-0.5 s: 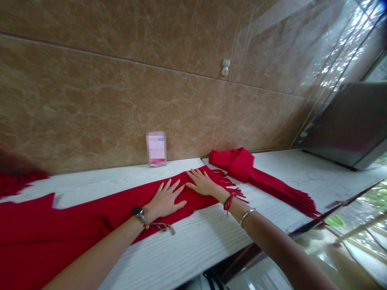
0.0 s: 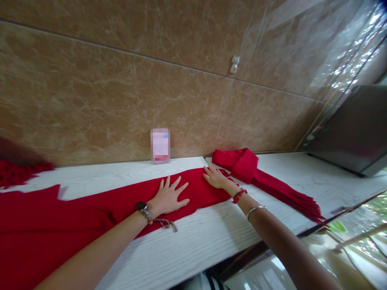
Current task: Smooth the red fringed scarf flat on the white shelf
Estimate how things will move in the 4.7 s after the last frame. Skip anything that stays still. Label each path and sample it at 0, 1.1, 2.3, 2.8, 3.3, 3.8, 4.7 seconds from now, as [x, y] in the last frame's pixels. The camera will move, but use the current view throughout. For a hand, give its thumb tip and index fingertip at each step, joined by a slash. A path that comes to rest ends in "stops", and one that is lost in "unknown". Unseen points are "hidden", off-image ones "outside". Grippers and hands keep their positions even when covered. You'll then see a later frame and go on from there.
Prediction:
left hand: [189, 201]/[188, 183] [189, 200]/[187, 183] [189, 200]/[187, 184] [191, 201]/[186, 192] [199, 210]/[195, 202] [172, 213]/[187, 201] [165, 217]/[180, 205]
right hand: [205, 177]/[201, 174] [194, 191]/[191, 180] [201, 169]/[201, 162] [188, 178]/[184, 172] stops

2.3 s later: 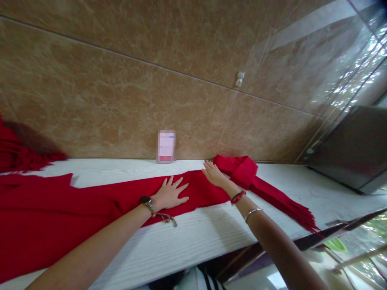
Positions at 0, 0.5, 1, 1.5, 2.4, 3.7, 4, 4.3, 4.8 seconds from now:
left hand: [189, 198]/[188, 184] [191, 199]/[187, 191] [198, 208]/[195, 201] [173, 209]/[187, 199] [166, 211]/[180, 202] [181, 210]/[183, 197] [180, 210]/[176, 192] [173, 197]/[167, 184] [172, 198]/[165, 186]
right hand: [202, 171]/[202, 164] [189, 179]/[186, 172] [188, 178]/[186, 172] [188, 178]/[186, 172] [189, 178]/[187, 172] [189, 179]/[186, 172] [187, 186]/[184, 176] [187, 186]/[184, 177] [178, 195]/[173, 184]

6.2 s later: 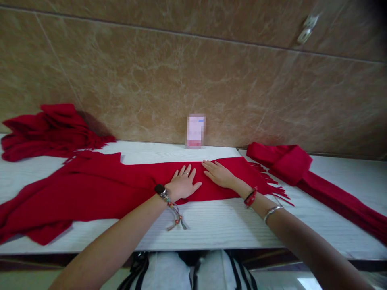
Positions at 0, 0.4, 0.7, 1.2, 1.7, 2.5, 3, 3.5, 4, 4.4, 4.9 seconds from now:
long red fringed scarf: [162, 176] [164, 182] [165, 183] [166, 180] [170, 182] [173, 172] [171, 171] [172, 174] [177, 173] stops
left hand: [201, 183]/[194, 170] [149, 183]/[147, 165] [120, 185]/[115, 168] [138, 180]/[157, 168] [136, 182]/[142, 185] [178, 196]/[181, 191] [160, 194]/[176, 193] [165, 196]/[178, 196] [174, 195]/[182, 194] [174, 191]/[179, 194] [180, 201]/[187, 196]
right hand: [205, 172]/[201, 164] [204, 172]/[201, 165] [205, 174]/[200, 166] [205, 173]/[201, 165] [205, 172]/[202, 165] [198, 192]/[188, 179] [203, 203]/[190, 187] [216, 198]/[203, 194] [215, 193]/[206, 191] [218, 190]/[206, 189] [217, 203]/[204, 200]

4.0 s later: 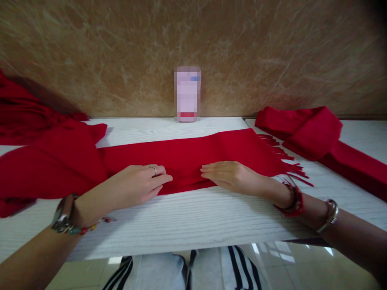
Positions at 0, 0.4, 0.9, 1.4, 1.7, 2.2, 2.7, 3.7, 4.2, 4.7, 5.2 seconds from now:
long red fringed scarf: [162, 158] [161, 160] [161, 160] [161, 159] [159, 158] [154, 160] [158, 157] [153, 160] stops
left hand: [160, 185]/[171, 181] [156, 183]/[166, 184] [167, 193]/[177, 184] [170, 185]/[177, 164] [170, 177]/[175, 159] [170, 174]/[163, 155] [169, 171]/[165, 153] [173, 175]/[172, 154] [170, 194]/[183, 182] [163, 179]/[172, 181] [160, 184]/[178, 186]
right hand: [212, 180]/[200, 178] [215, 177]/[200, 176] [214, 192]/[198, 188] [212, 175]/[202, 159] [213, 179]/[203, 160] [173, 171]/[170, 154] [224, 153]/[219, 141] [218, 163]/[208, 148] [218, 190]/[204, 181] [208, 181]/[206, 181] [215, 184]/[209, 184]

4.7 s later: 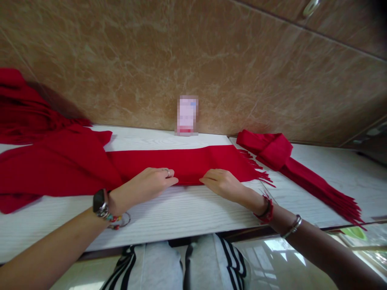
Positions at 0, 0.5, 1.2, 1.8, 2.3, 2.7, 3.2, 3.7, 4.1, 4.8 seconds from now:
long red fringed scarf: [159, 163] [160, 165] [160, 163] [159, 162] [159, 162] [159, 162] [160, 161] [159, 164] [156, 166] [147, 173]
left hand: [166, 181]/[173, 183] [164, 185]/[178, 188] [172, 186]/[182, 185] [166, 190]/[172, 173] [166, 190]/[174, 175] [164, 187]/[172, 176] [163, 187]/[171, 176] [167, 180]/[170, 165] [170, 181]/[168, 164] [101, 156]/[121, 150]
right hand: [204, 182]/[201, 184] [209, 185]/[204, 186] [197, 182]/[188, 183] [186, 184]/[176, 176] [184, 174]/[172, 168] [185, 166]/[177, 156] [218, 151]/[214, 145] [192, 181]/[185, 167] [188, 181]/[182, 166] [170, 176]/[166, 162]

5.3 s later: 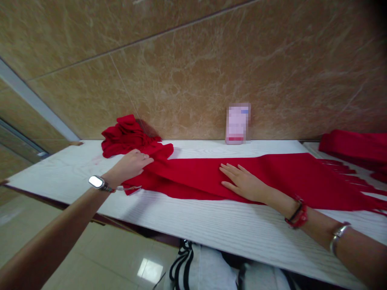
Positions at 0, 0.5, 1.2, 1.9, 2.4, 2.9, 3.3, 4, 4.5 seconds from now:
left hand: [143, 167]/[154, 166] [158, 185]/[172, 184] [187, 186]/[193, 179] [206, 177]/[208, 166] [202, 174]/[200, 163] [205, 176]/[197, 162] [204, 175]/[196, 161] [203, 174]/[201, 163] [202, 174]/[200, 162]
right hand: [222, 183]/[218, 169] [222, 183]/[218, 169] [221, 186]/[213, 172] [220, 192]/[212, 176] [220, 186]/[215, 171] [216, 171]/[214, 161] [262, 167]/[256, 159] [221, 179]/[217, 165] [263, 183]/[254, 170]

